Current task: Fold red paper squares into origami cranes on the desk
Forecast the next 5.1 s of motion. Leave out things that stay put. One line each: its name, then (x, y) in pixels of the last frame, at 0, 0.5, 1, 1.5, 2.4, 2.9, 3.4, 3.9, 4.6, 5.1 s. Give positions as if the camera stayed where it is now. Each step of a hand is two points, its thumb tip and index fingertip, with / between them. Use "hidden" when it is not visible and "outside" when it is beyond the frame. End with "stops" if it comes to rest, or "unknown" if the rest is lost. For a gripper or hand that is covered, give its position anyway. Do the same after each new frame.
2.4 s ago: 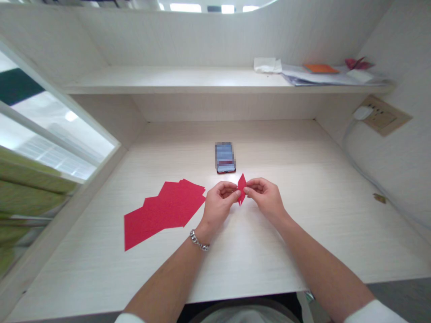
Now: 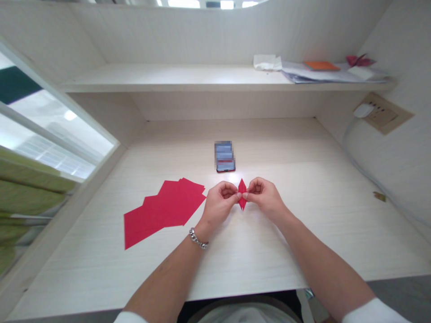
red origami paper crane: (242, 194) (241, 192) (239, 184) (241, 188) (243, 196) (242, 200) (242, 193) stops
right hand: (241, 197)/(250, 191) (240, 193)/(247, 186) (242, 189)/(239, 189) (243, 191)/(240, 189) (245, 193)/(245, 190) stops

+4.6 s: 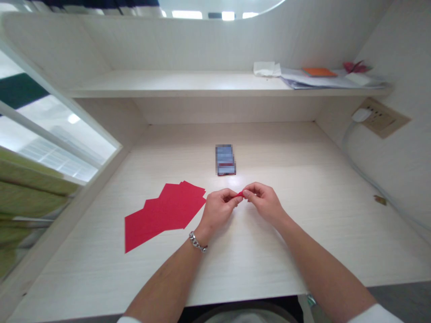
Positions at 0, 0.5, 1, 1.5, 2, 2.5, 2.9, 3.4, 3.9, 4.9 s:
red origami paper crane: (240, 195) (241, 193) (241, 190) (236, 191) (241, 186) (240, 186) (240, 190) (240, 194) (242, 199) (239, 193)
left hand: (243, 198)/(242, 202) (244, 196)/(243, 199) (242, 195)/(240, 188) (239, 194)/(231, 180) (240, 194)/(239, 188) (239, 192)/(239, 187) (240, 193)/(239, 184) (242, 193)/(241, 193) (244, 197)/(244, 198) (243, 195)/(242, 194)

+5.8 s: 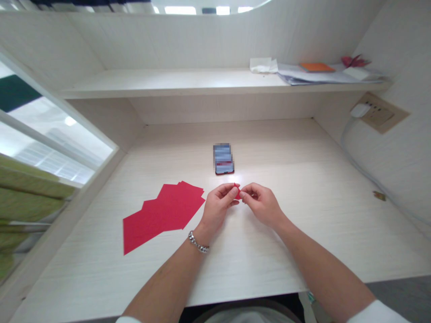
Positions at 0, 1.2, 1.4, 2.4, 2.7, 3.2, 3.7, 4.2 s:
left hand: (238, 191)/(238, 189) (240, 193)/(241, 188) (241, 193)/(241, 190) (243, 198)/(243, 197) (242, 198)/(243, 197) (242, 197)/(241, 194) (241, 195)/(240, 192) (239, 192)/(237, 191)

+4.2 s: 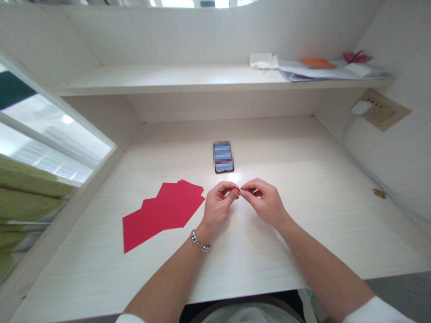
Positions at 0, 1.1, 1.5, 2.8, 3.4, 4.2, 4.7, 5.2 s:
right hand: (242, 192)/(241, 192) (242, 193)/(242, 195) (242, 190)/(241, 189) (245, 185)/(243, 190) (248, 184)/(245, 183) (243, 190)/(243, 184) (243, 188)/(244, 181) (246, 188)/(248, 185)

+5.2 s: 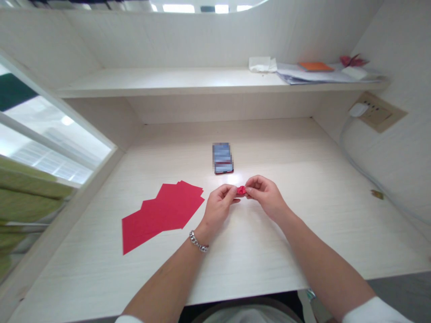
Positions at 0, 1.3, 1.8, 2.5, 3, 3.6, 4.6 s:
left hand: (238, 188)/(240, 191) (240, 193)/(242, 195) (239, 194)/(242, 194) (241, 196)/(240, 207) (237, 190)/(239, 198) (234, 191)/(233, 202) (235, 189)/(238, 198)
right hand: (246, 189)/(248, 186) (244, 191)/(244, 196) (244, 191)/(244, 196) (242, 197)/(246, 205) (247, 189)/(247, 195) (250, 189)/(250, 197) (251, 186)/(249, 194)

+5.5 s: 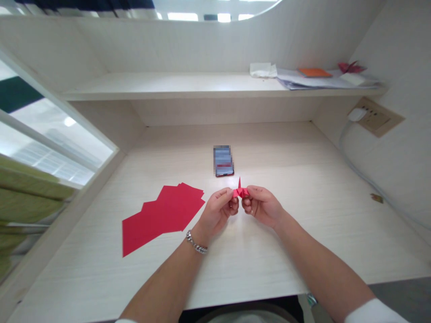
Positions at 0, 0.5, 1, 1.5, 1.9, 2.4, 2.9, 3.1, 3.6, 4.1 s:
left hand: (233, 191)/(233, 201) (233, 191)/(233, 202) (230, 190)/(231, 200) (229, 188)/(231, 198) (236, 190)/(238, 199) (230, 186)/(233, 196) (229, 187)/(230, 193) (225, 184)/(228, 192) (225, 185)/(231, 194) (227, 186)/(234, 196)
right hand: (248, 189)/(246, 196) (253, 185)/(254, 198) (254, 181)/(256, 197) (262, 174)/(261, 194) (249, 183)/(251, 193) (252, 182)/(252, 190) (250, 181)/(251, 191) (257, 179)/(257, 184) (242, 191)/(242, 193) (243, 189)/(242, 190)

